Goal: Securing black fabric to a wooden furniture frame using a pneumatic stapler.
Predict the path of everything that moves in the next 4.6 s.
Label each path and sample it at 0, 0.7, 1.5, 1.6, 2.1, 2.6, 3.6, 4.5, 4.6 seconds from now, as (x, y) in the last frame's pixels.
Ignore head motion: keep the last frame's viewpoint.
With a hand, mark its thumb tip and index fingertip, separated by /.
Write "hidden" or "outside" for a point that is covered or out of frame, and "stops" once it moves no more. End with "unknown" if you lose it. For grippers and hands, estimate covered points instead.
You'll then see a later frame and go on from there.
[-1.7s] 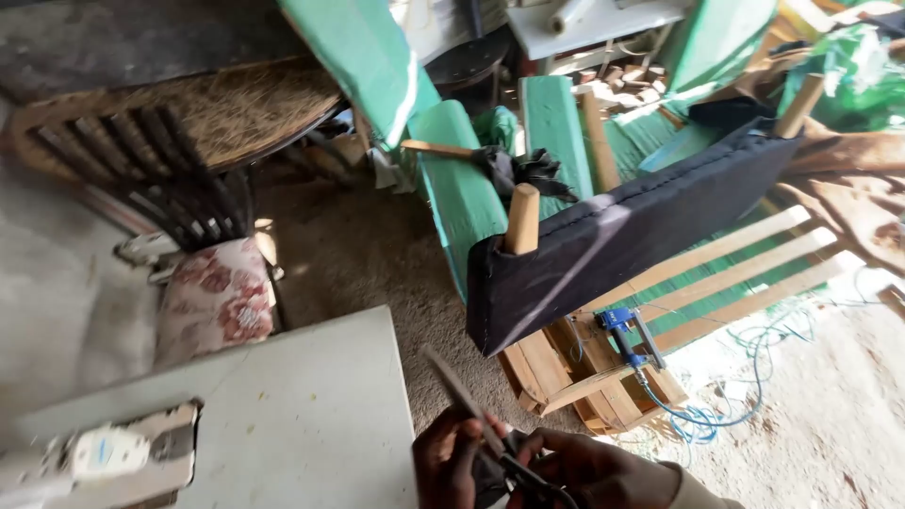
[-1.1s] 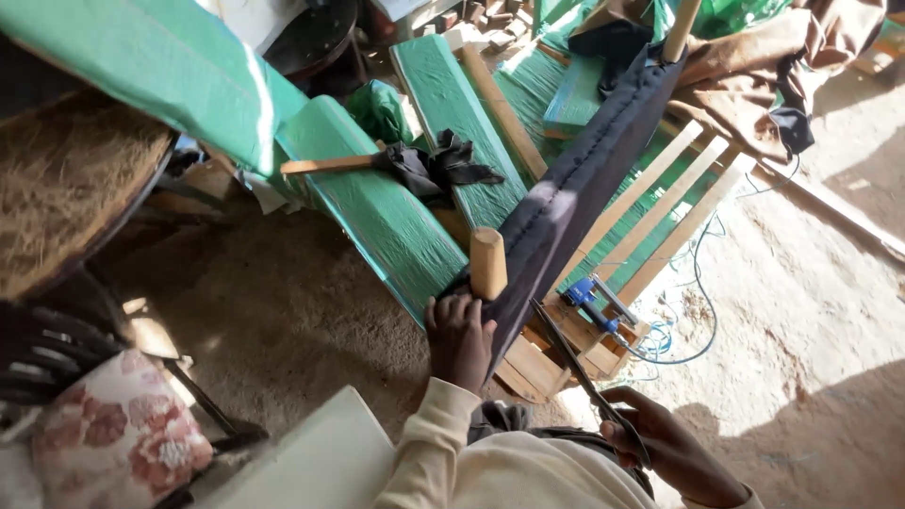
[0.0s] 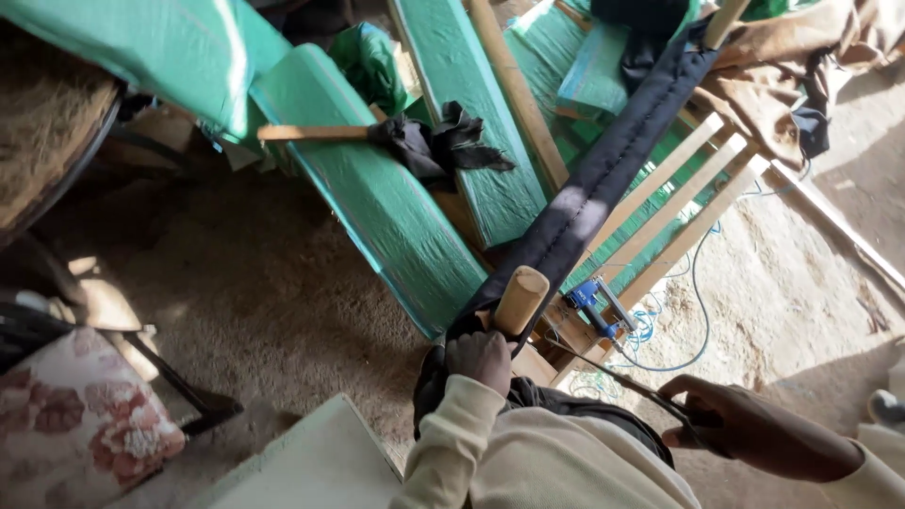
black-handled scissors: (639, 390) (651, 365) (595, 346) (596, 346) (612, 340) (596, 349) (644, 333) (632, 329) (622, 329)
black fabric-covered panel with wooden legs: (594, 191) (589, 207) (554, 227) (554, 224) (565, 224) (567, 231) (611, 205) (610, 201) (603, 200)
left hand: (513, 339)/(498, 356) (539, 381)/(537, 378) (525, 375)/(518, 373) (519, 374)/(505, 354) (531, 383)/(528, 386) (530, 391)/(533, 406) (497, 337)/(492, 346) (550, 360)/(540, 369) (553, 358)/(543, 364)
right hand: (661, 440)/(657, 418) (689, 397)/(683, 385) (613, 374)/(629, 352) (606, 374)/(626, 354) (618, 373)/(637, 347) (601, 381)/(625, 351) (695, 388)/(699, 334) (654, 364)/(660, 337) (629, 363)/(651, 337)

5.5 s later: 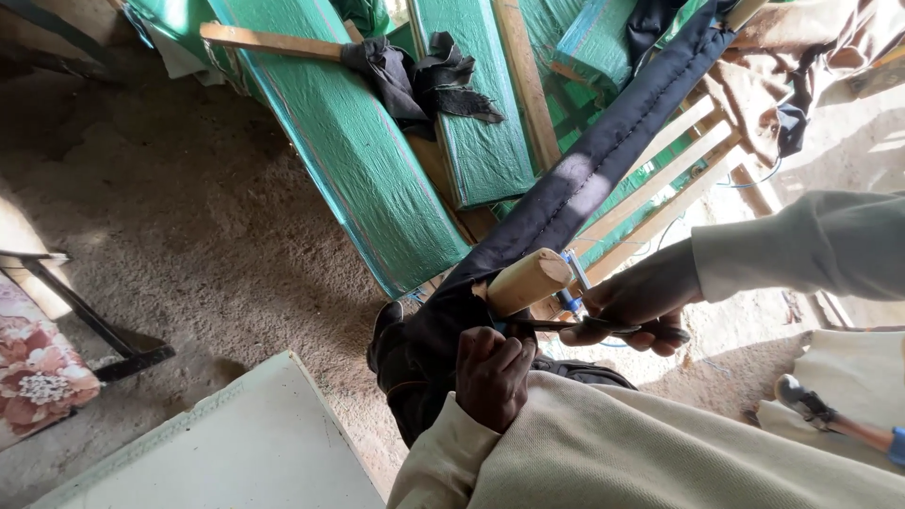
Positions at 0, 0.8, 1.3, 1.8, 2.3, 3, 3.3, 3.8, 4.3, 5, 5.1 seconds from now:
black-handled scissors: (591, 328) (597, 332) (589, 336) (614, 327) (626, 374) (644, 363) (625, 351) (616, 354) (629, 365) (516, 336) (519, 325)
black fabric-covered panel with wooden legs: (587, 173) (581, 168) (585, 172) (581, 176) (599, 182) (643, 191) (631, 187) (621, 181) (607, 180) (626, 194) (626, 193)
left hand: (518, 348)/(531, 346) (523, 356)/(527, 352) (527, 364)/(529, 361) (454, 285)/(453, 290) (447, 281)/(441, 277) (559, 369)/(552, 374) (564, 372)/(553, 377) (557, 370)/(545, 373) (446, 281)/(446, 277) (513, 316)/(505, 314) (512, 315)/(506, 311)
right hand: (575, 312)/(585, 351) (576, 349)/(616, 342) (571, 332)/(575, 356) (636, 353)/(649, 342) (635, 399)/(641, 401) (626, 381)/(650, 373) (600, 369)/(640, 361) (591, 370)/(625, 362) (634, 410)/(643, 383) (506, 354)/(514, 340) (509, 349)/(518, 335)

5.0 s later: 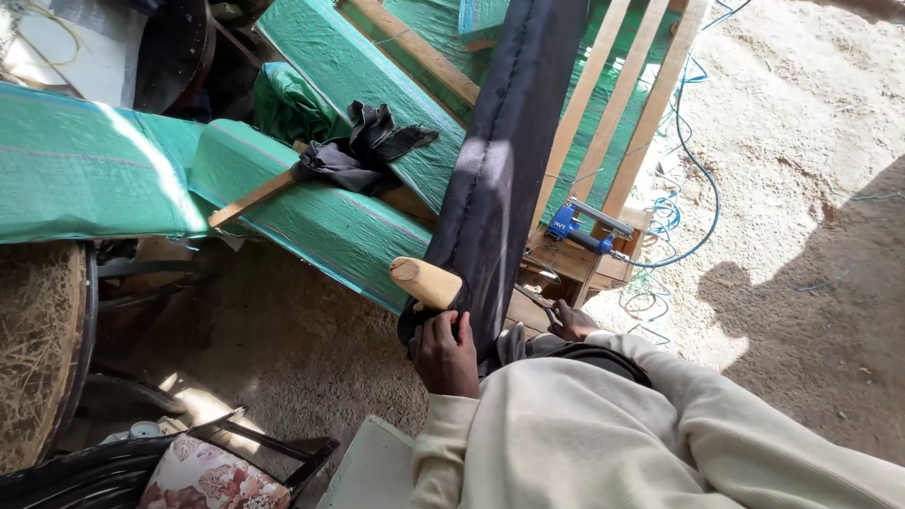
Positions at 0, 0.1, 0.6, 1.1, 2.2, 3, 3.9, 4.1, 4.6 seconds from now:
black-handled scissors: (544, 307) (542, 295) (556, 270) (567, 260) stops
left hand: (464, 313)/(455, 316) (463, 313)/(455, 313) (472, 315)/(462, 317) (469, 313)/(471, 322) (477, 328)/(464, 294) (469, 315)/(469, 311) (472, 318)/(464, 316) (482, 318)/(465, 321) (466, 325)/(460, 329)
right hand: (549, 326)/(552, 309) (550, 319)/(553, 303) (565, 294)/(571, 274) (531, 272)/(531, 256) (466, 301)/(488, 308) (474, 291)/(462, 291) (469, 303)/(462, 307) (467, 304)/(464, 305) (474, 298)/(482, 313)

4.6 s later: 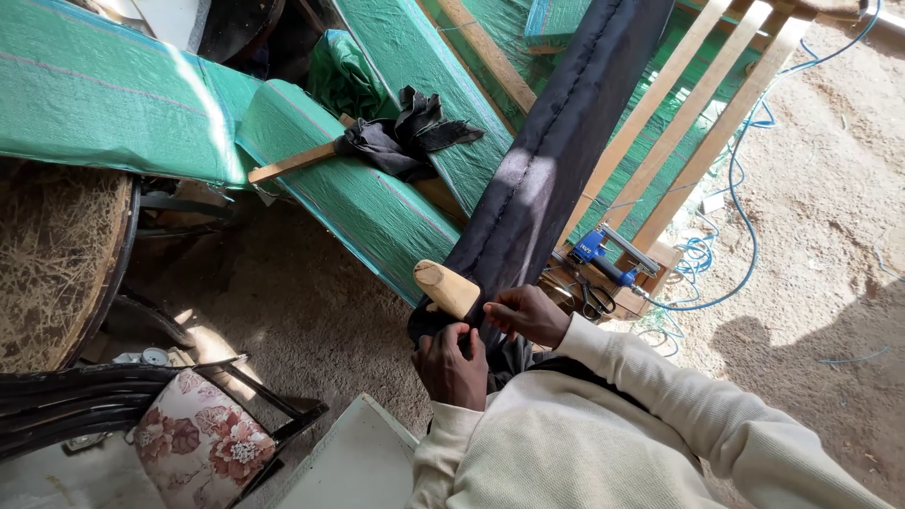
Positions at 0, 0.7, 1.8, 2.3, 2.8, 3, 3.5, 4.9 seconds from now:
left hand: (475, 331)/(468, 334) (469, 328)/(467, 324) (466, 321)/(464, 322) (475, 324)/(474, 322) (477, 334)/(481, 340) (472, 335)/(476, 341) (475, 336)/(474, 330) (482, 325)/(488, 317)
right hand: (488, 307)/(493, 324) (485, 315)/(489, 331) (478, 323)/(484, 326) (485, 327)/(498, 334) (477, 326)/(495, 332) (478, 334)/(496, 336) (480, 331)/(490, 334) (487, 330)/(491, 336)

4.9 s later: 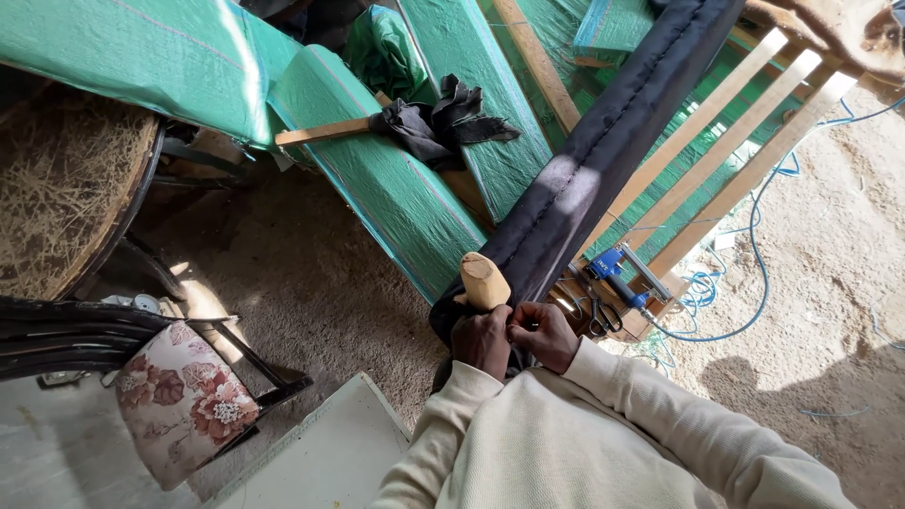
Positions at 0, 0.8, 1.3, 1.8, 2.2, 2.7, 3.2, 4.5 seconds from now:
left hand: (502, 322)/(509, 315) (502, 324)/(508, 328) (503, 326)/(502, 330) (514, 330)/(509, 338) (512, 321)/(500, 326) (515, 323)/(494, 324) (507, 319)/(496, 329) (511, 314)/(501, 321)
right hand: (509, 327)/(513, 334) (515, 305)/(518, 320) (506, 304)/(508, 318) (518, 302)/(507, 310) (512, 301)/(504, 305) (504, 313)/(505, 310) (504, 312)/(504, 307) (509, 302)/(507, 304)

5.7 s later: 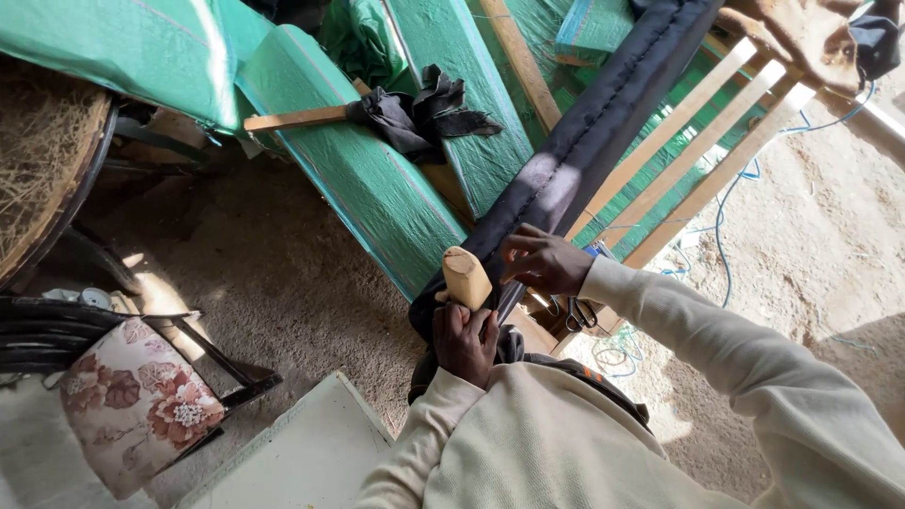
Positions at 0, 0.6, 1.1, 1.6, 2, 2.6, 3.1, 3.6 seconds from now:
right hand: (508, 276)/(494, 283) (505, 290)/(496, 294) (504, 299)/(497, 300) (500, 290)/(495, 290) (513, 290)/(508, 288) (504, 299)/(504, 309) (500, 295)/(499, 304) (507, 294)/(491, 298)

